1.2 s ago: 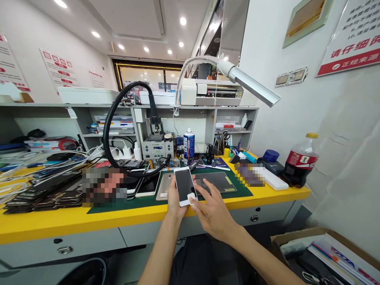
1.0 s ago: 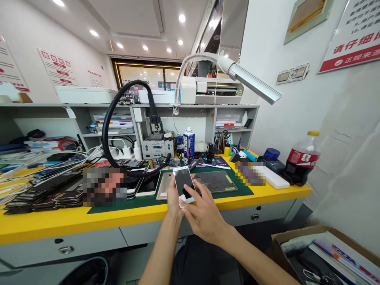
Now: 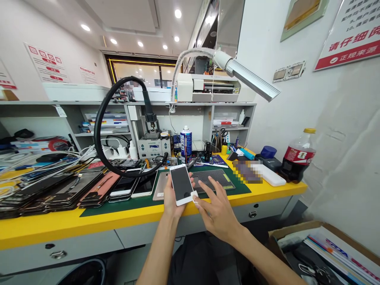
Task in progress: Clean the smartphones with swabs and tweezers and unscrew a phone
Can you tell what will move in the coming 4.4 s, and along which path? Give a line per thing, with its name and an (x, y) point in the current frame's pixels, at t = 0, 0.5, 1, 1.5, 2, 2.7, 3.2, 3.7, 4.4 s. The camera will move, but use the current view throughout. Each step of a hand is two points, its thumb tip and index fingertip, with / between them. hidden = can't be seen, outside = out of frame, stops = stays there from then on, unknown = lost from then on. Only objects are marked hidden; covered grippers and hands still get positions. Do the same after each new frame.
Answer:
small white wipe: (194, 196) (190, 177) (188, 164) (176, 167) (174, 170) (190, 170) (191, 172) (179, 174) (175, 180)
right hand: (201, 204)/(193, 198) (194, 183)/(189, 180) (191, 169)/(186, 166) (179, 172)/(175, 170) (178, 176)/(173, 174) (193, 174)/(188, 172) (195, 179)/(190, 175) (182, 181)/(178, 180) (179, 188)/(174, 183)

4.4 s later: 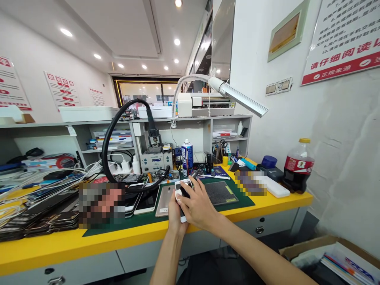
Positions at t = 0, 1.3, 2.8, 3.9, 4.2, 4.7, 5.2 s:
small white wipe: (178, 194) (192, 197) (193, 201) (178, 209) (178, 211) (188, 210) (197, 207)
right hand: (182, 202)/(177, 198) (196, 205)/(191, 201) (198, 209)/(192, 205) (184, 220)/(178, 215) (184, 223)/(176, 216) (194, 220)/(186, 213) (204, 216)/(197, 209)

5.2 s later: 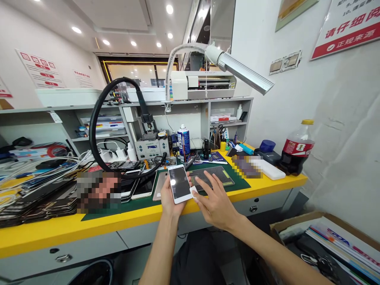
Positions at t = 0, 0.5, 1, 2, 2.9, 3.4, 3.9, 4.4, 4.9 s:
small white wipe: (193, 191) (189, 196) (176, 196) (176, 164) (189, 180) (191, 193) (184, 167) (184, 179) (184, 191)
right hand: (199, 199)/(192, 193) (193, 206)/(187, 199) (183, 205)/(175, 201) (179, 168)/(175, 166) (195, 188)/(189, 186) (199, 200)/(190, 197) (189, 172)/(183, 171) (192, 185)/(185, 184) (192, 196)/(185, 196)

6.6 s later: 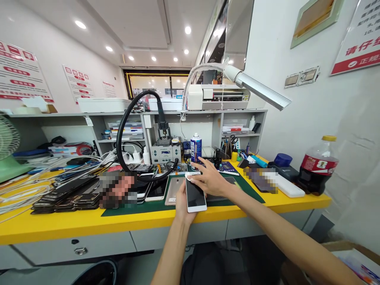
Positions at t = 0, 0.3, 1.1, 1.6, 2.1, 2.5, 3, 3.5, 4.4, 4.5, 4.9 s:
white smartphone: (195, 193) (195, 193) (193, 190) (193, 190) (194, 192) (196, 192) (197, 192) (196, 194) (206, 165) stops
small white wipe: (188, 175) (186, 171) (188, 205) (191, 208) (205, 205) (204, 192) (202, 168) (213, 162) (240, 162) (240, 161) (241, 164)
left hand: (189, 179)/(194, 179) (187, 180)/(194, 179) (182, 181)/(193, 180) (186, 180)/(196, 178) (187, 180)/(199, 177) (189, 179)/(200, 177) (191, 179)/(202, 177) (191, 180)/(199, 179) (206, 153)/(214, 157) (204, 154)/(212, 158) (204, 155)/(213, 160)
right hand: (194, 181)/(189, 180) (191, 176)/(186, 174) (196, 211)/(190, 212) (198, 217)/(190, 211) (214, 212)/(205, 209) (212, 199)/(204, 196) (206, 171)/(202, 170) (216, 158)/(214, 162) (239, 158)/(240, 158) (240, 159)/(241, 158) (242, 155)/(244, 155)

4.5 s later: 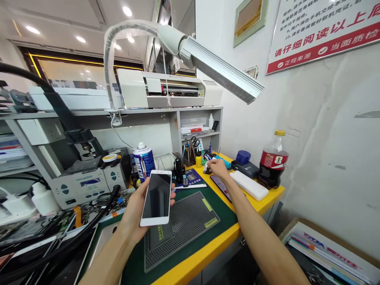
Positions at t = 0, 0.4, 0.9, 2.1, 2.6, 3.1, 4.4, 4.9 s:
left hand: (154, 179)/(169, 179) (154, 181)/(170, 182) (152, 180)/(167, 175) (144, 180)/(164, 177) (145, 206)/(146, 195) (140, 179)/(162, 177) (148, 182)/(167, 180) (157, 183)/(170, 186)
right hand: (205, 165)/(206, 164) (206, 160)/(208, 159) (189, 145)/(184, 156) (174, 184)/(168, 177) outside/(88, 247) outside outside unknown

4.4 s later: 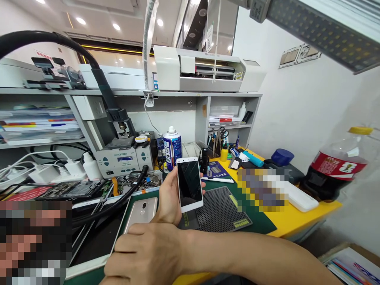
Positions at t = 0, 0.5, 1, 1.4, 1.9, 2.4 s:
white smartphone: (189, 184) (193, 188) (200, 190) stops
left hand: (179, 167)/(197, 168) (186, 170)/(199, 175) (202, 174)/(199, 180) stops

